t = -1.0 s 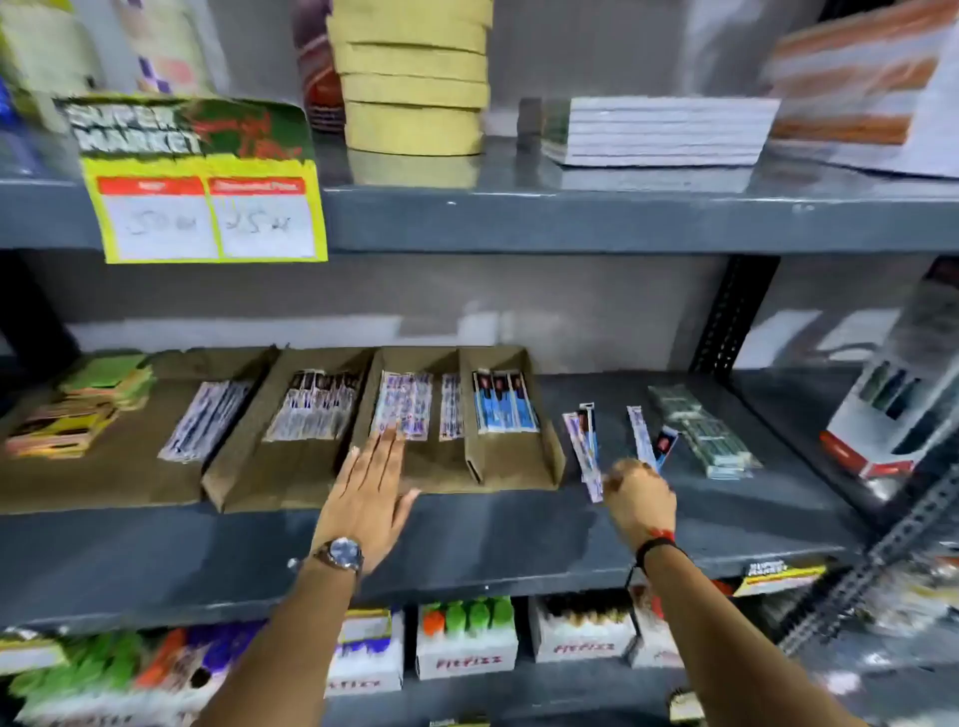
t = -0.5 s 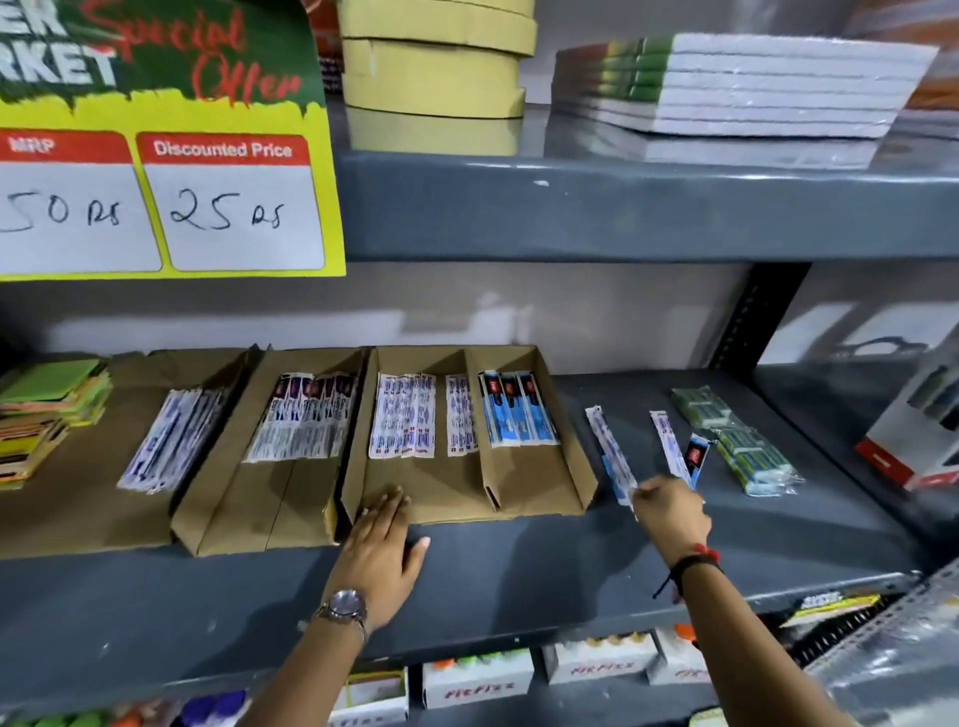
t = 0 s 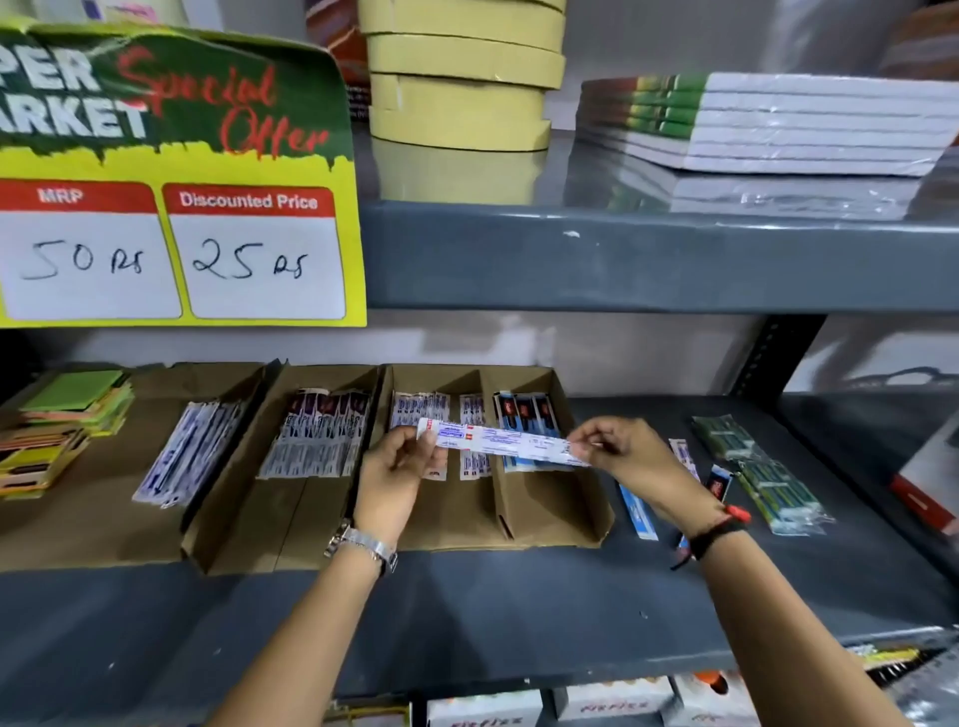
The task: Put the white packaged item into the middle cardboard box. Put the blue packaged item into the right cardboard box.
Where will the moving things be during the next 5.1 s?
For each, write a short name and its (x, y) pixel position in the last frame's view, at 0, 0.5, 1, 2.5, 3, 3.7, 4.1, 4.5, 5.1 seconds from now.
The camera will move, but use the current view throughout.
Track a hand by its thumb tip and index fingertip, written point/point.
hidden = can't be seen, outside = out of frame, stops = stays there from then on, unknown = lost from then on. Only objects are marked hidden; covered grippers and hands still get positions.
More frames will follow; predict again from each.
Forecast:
white pen refill packet: (502, 442) (490, 395) (452, 435) hidden hidden hidden hidden hidden hidden
blue pen refill packet: (634, 507) (634, 507) (634, 507) (546, 451) (553, 428) (556, 429) hidden hidden hidden
white pen refill packet: (685, 462) (685, 462) (685, 462) (685, 462) (685, 462) (687, 468) (573, 411) (524, 424) (460, 427)
left hand: (432, 432)/(441, 442) (441, 489)/(416, 452) (440, 588)/(426, 540) (454, 424)/(466, 442) (485, 530)/(462, 485) (498, 530)/(460, 488) (454, 416)/(440, 403) (446, 420)/(448, 429) (449, 564)/(426, 529)
right hand: (566, 451)/(563, 448) (537, 431)/(523, 421) (459, 441)/(443, 445) (605, 457)/(594, 448) (573, 441)/(565, 440) (729, 520)/(737, 510) (628, 421)/(624, 417) (591, 430)/(580, 430) (469, 417)/(462, 432)

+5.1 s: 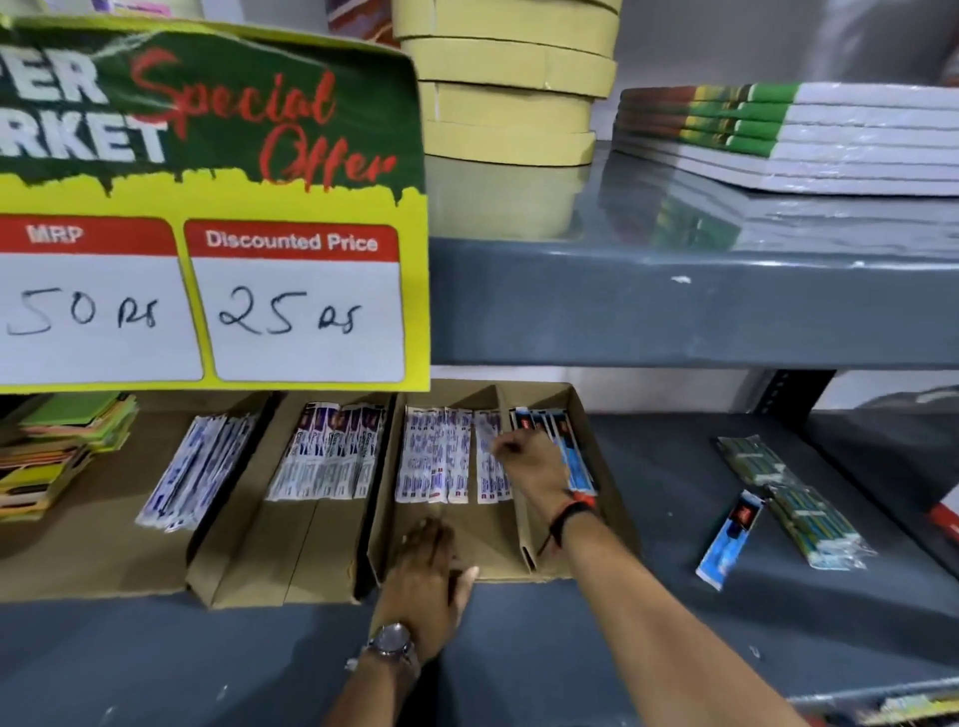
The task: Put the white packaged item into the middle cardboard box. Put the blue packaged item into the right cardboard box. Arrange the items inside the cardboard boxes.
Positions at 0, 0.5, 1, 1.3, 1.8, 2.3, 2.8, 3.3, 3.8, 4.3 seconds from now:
blue pen refill packet: (730, 538) (730, 538) (735, 532) (659, 460) (587, 484) (578, 428) (578, 449) (567, 436) hidden hidden
left hand: (468, 596)/(443, 557) (463, 606)/(444, 554) (503, 554)/(468, 530) (472, 482)/(467, 463) (497, 448)/(494, 477) (505, 565)/(465, 505) (543, 484)/(502, 420) (536, 492)/(519, 409) (460, 462)/(435, 395) (462, 492)/(451, 421)
right hand: (491, 439)/(482, 455) (583, 447)/(566, 445) (718, 553)/(757, 543) (676, 481)/(665, 463) (645, 479)/(633, 468) (610, 450)/(600, 448) (586, 477)/(577, 450) (559, 503)/(551, 466) (524, 437)/(516, 433) (490, 486)/(477, 472)

